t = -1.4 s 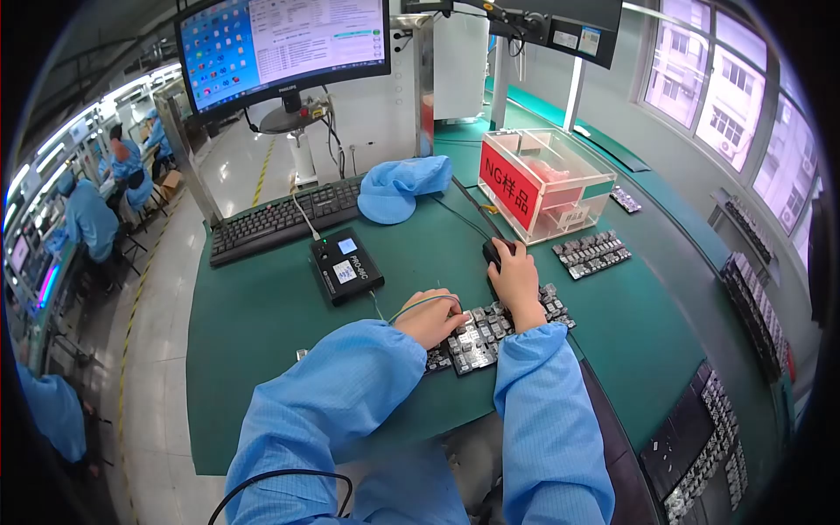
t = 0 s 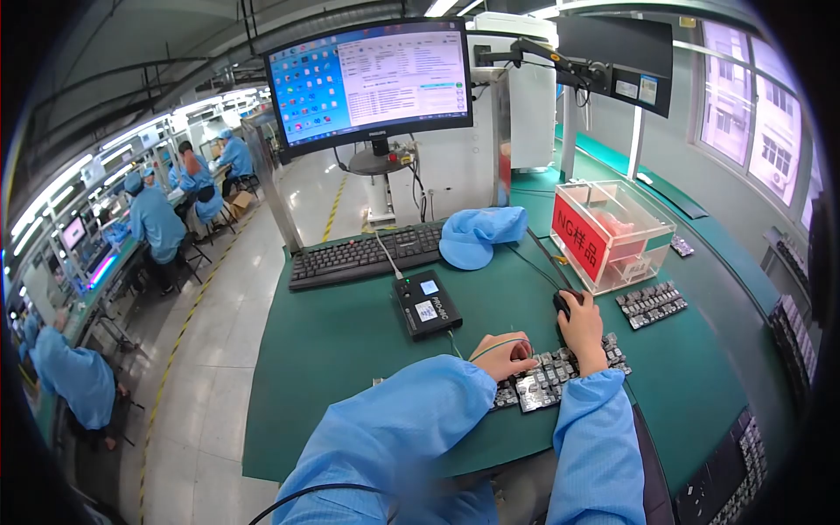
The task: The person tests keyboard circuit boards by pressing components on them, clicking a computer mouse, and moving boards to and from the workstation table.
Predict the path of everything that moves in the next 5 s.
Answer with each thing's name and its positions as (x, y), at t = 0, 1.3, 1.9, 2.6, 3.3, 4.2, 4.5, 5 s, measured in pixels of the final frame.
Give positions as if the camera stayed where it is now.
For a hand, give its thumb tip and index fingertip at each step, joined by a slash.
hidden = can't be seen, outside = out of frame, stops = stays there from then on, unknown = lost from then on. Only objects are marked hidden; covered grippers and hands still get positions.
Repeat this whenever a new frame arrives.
circuit board panel with silver components: (501, 395) (467, 434) (521, 493) (739, 333) (751, 326) (746, 315) stops
right hand: (562, 314)/(564, 293) (431, 475)/(430, 445) (592, 503)/(580, 492) (739, 337)/(738, 351) (749, 330)/(747, 327) (738, 321)/(738, 320) (713, 303)/(715, 301) (683, 339)/(683, 334)

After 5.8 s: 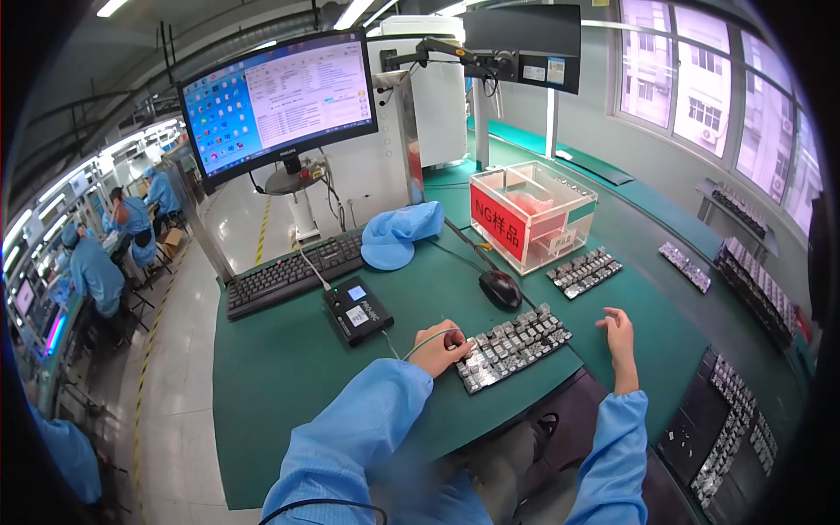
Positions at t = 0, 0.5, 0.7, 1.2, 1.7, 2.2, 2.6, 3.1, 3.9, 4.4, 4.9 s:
black computer mouse: (500, 289) (500, 289) (500, 289) (500, 289) (500, 289) (500, 289) (500, 289) (516, 304) stops
small black test probe with colored wires: (454, 339) (452, 339) (451, 341) (461, 355) (469, 366) (472, 367) stops
left hand: (470, 346)/(457, 339) (471, 346)/(456, 340) (473, 348)/(457, 341) (481, 359)/(464, 353) (490, 375)/(472, 369) (492, 377)/(474, 369) stops
right hand: (603, 319)/(604, 310) (573, 356)/(577, 344) (572, 362)/(580, 356) (584, 373)/(593, 380) (595, 389)/(604, 397) (586, 349)/(599, 336) (573, 333)/(582, 324) (502, 314)/(505, 289) (511, 318)/(511, 293) unknown

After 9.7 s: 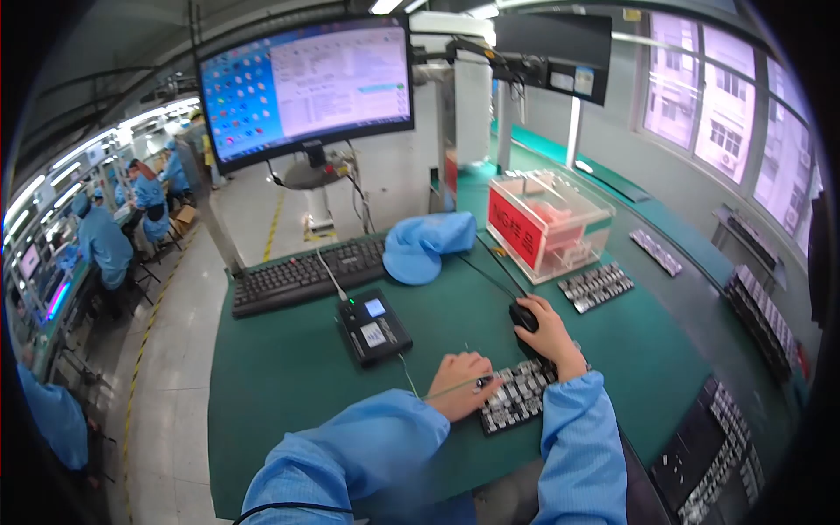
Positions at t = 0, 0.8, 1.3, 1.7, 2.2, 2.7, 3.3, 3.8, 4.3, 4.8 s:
circuit board panel with silver components: (528, 390) (511, 389) (438, 406) (446, 404) stops
small black test probe with colored wires: (483, 382) (492, 429) (392, 386) (403, 375) (412, 378) stops
left hand: (499, 381)/(485, 377) (497, 431)/(515, 421) (410, 385)/(422, 387) (421, 373)/(431, 371) (432, 385)/(435, 371) (433, 391)/(435, 382) (433, 390)/(434, 369) stops

